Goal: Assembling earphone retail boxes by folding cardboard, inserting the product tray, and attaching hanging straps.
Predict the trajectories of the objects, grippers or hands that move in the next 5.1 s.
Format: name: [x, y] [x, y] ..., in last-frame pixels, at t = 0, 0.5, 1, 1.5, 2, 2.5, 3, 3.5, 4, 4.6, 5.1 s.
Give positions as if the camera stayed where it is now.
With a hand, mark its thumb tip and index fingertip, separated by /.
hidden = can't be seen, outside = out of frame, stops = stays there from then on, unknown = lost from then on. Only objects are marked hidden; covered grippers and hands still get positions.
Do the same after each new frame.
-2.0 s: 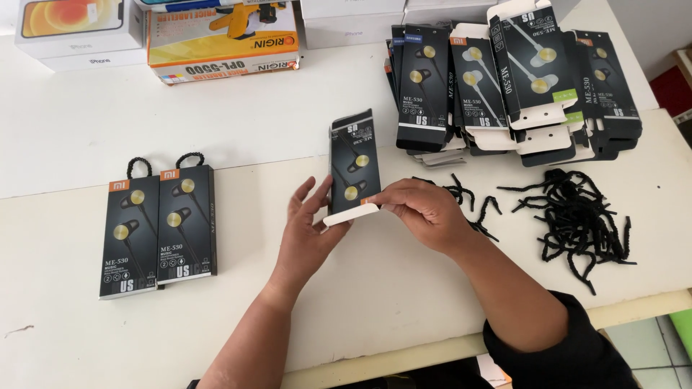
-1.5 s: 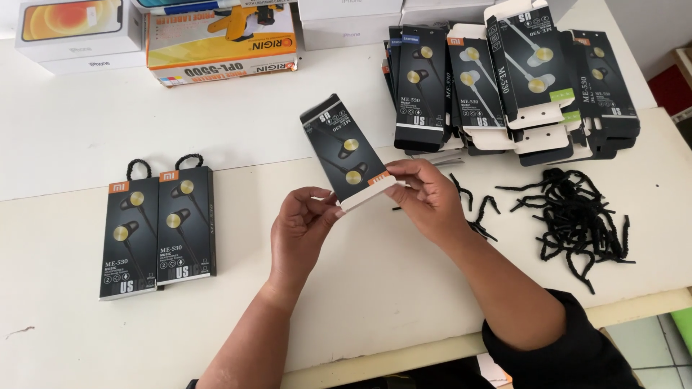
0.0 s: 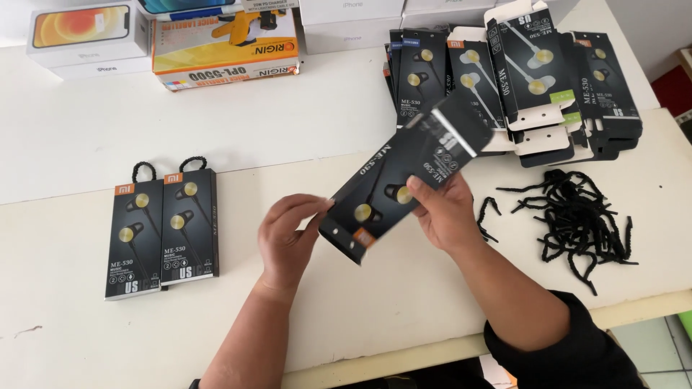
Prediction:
black ME-530 earphone box: [405, 176] [386, 224] [341, 192] [358, 203] [360, 193] [349, 196] [349, 196] [348, 196] [332, 185] [344, 190] [347, 201]
left hand: [325, 209]/[327, 203] [353, 222]/[351, 194] [313, 198]/[318, 178] [336, 207]/[346, 190] [334, 204]/[338, 183] [320, 201]/[328, 185] [321, 203]/[333, 193] [323, 207]/[342, 200] [311, 199]/[328, 189] [323, 203]/[340, 192] [323, 208]/[350, 211]
right hand: [413, 180]/[421, 162] [395, 241]/[385, 204] [397, 214]/[401, 204] [396, 212]/[403, 212] [395, 217]/[400, 191] [410, 252]/[418, 199] [424, 187]/[419, 177] [415, 182]/[414, 177] [392, 220]/[384, 210] [393, 221]/[401, 220] [401, 205]/[380, 171]

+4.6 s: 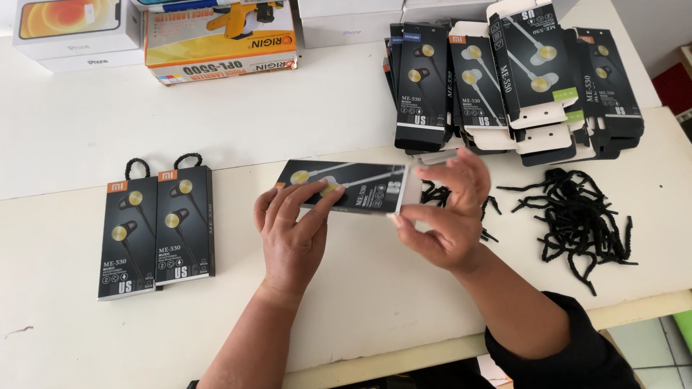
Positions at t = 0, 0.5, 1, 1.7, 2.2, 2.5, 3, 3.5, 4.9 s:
black ME-530 earphone box: [344, 188] [347, 200] [346, 181] [351, 183] [352, 184] [352, 191] [319, 171] [330, 201] [364, 183]
left hand: [323, 201]/[340, 190] [322, 206]/[351, 209] [346, 211]/[336, 185] [352, 212]/[336, 182] [352, 220]/[336, 194] [353, 221]/[332, 208] [311, 195]/[306, 176] [353, 213]/[375, 199] [333, 211]/[239, 171]
right hand: [394, 220]/[403, 219] [402, 204]/[380, 168] [379, 211]/[377, 172] [386, 202]/[381, 181] [387, 199]/[379, 186] [391, 197]/[379, 184] [380, 220]/[383, 182] [378, 236]/[376, 244] [417, 208]/[429, 215]

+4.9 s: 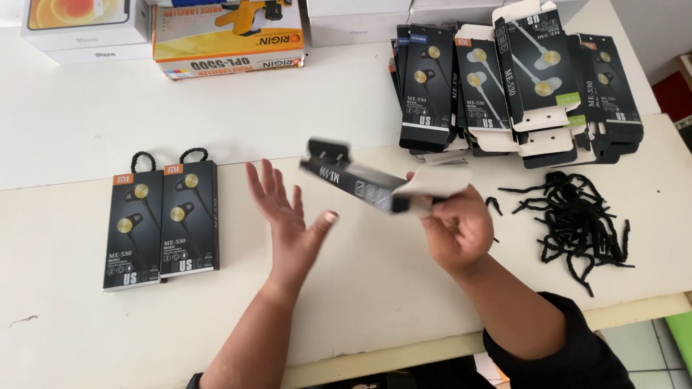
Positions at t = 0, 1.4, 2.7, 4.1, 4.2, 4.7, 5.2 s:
black ME-530 earphone box: [370, 183] [348, 186] [337, 196] [360, 183] [344, 187] [376, 185] [380, 194]
left hand: [339, 209]/[248, 168] [322, 204]/[292, 182] [308, 191]/[272, 190] [372, 222]/[344, 177] [346, 206]/[332, 180] [361, 221]/[330, 174] [331, 201]/[327, 180]
right hand: [421, 208]/[433, 215] [422, 178]/[425, 156] [397, 195]/[402, 172] [434, 182]/[415, 172] [399, 200]/[401, 183] [381, 218]/[387, 186] [382, 212]/[381, 199]

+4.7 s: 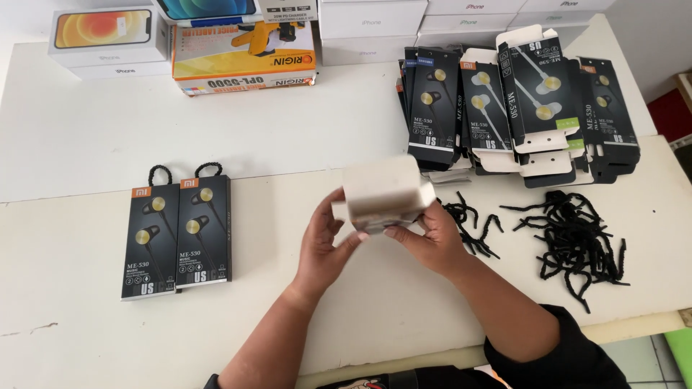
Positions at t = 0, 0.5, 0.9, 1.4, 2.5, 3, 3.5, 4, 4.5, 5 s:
black ME-530 earphone box: [383, 201] [388, 212] [358, 191] [361, 201] stops
short black cord strap: hidden hidden hidden hidden hidden hidden [404, 222] [407, 211] [381, 228] [397, 227]
left hand: [368, 236]/[339, 190] [340, 216]/[335, 193] [352, 222]/[325, 176] [346, 218]/[331, 193] [427, 234]/[439, 213] [443, 218]/[453, 193] [395, 221]/[393, 190] [394, 238]/[391, 214] [375, 222]/[382, 203] [372, 216]/[373, 214]
right hand: [387, 232]/[393, 202] [389, 229]/[388, 217] [384, 226]/[387, 184] [381, 223]/[389, 184] [465, 221]/[460, 200] [471, 235]/[470, 211] [396, 227]/[396, 205] [411, 201]/[403, 207] [384, 233]/[379, 242] [383, 229]/[380, 213]

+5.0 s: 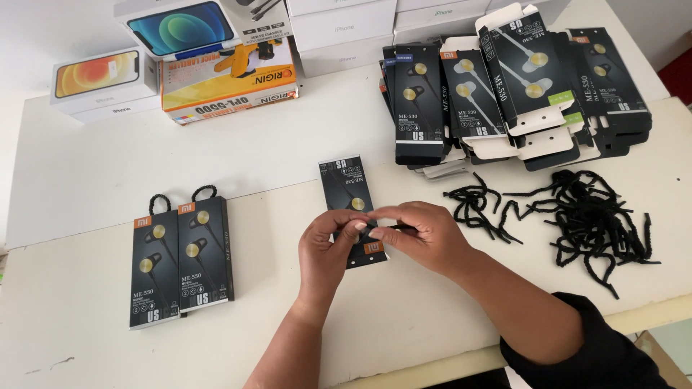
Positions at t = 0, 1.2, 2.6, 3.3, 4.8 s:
black ME-530 earphone box: [350, 209] [350, 209] [350, 209] [350, 209] [328, 161]
short black cord strap: [389, 227] [392, 226] [394, 193] [393, 214] [402, 219]
left hand: [363, 219]/[364, 217] [368, 225]/[368, 219] [381, 234]/[357, 198] [376, 239]/[374, 226] [308, 220]/[288, 196]
right hand: [375, 231]/[370, 215] [380, 227]/[373, 217] [376, 228]/[372, 217] [405, 197]/[395, 193] [395, 194]/[385, 208]

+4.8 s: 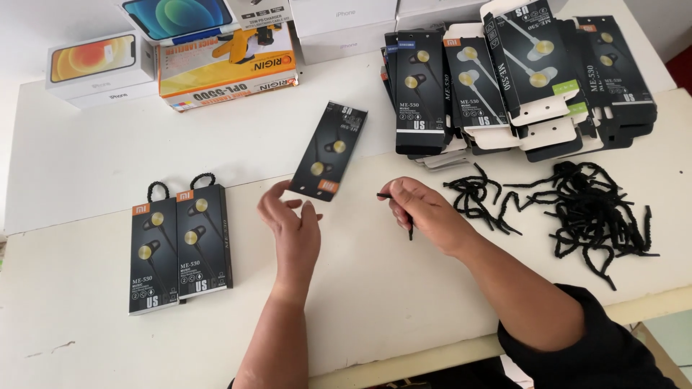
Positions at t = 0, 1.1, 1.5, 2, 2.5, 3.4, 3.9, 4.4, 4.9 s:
black ME-530 earphone box: [329, 150] [381, 151] [372, 151] [372, 149] [370, 147] [358, 146] [368, 149] stops
short black cord strap: [402, 210] [387, 199] [386, 210] [384, 203] [376, 204] [362, 201] [367, 197] [363, 194] [376, 195]
left hand: [307, 210]/[287, 185] [378, 224]/[370, 204] [362, 213]/[354, 193] [357, 209]/[356, 200] [366, 213]/[342, 191] [348, 203]/[327, 190] [358, 214]/[344, 194] [358, 210]/[341, 185] [356, 208]/[354, 181]
right hand: [396, 184]/[385, 198] [380, 202]/[382, 198] [367, 235]/[370, 191] [371, 219]/[371, 196] [376, 208]/[375, 200] [375, 213]/[368, 200] [376, 205]/[378, 183] [366, 224]/[368, 177] [378, 210]/[383, 178]

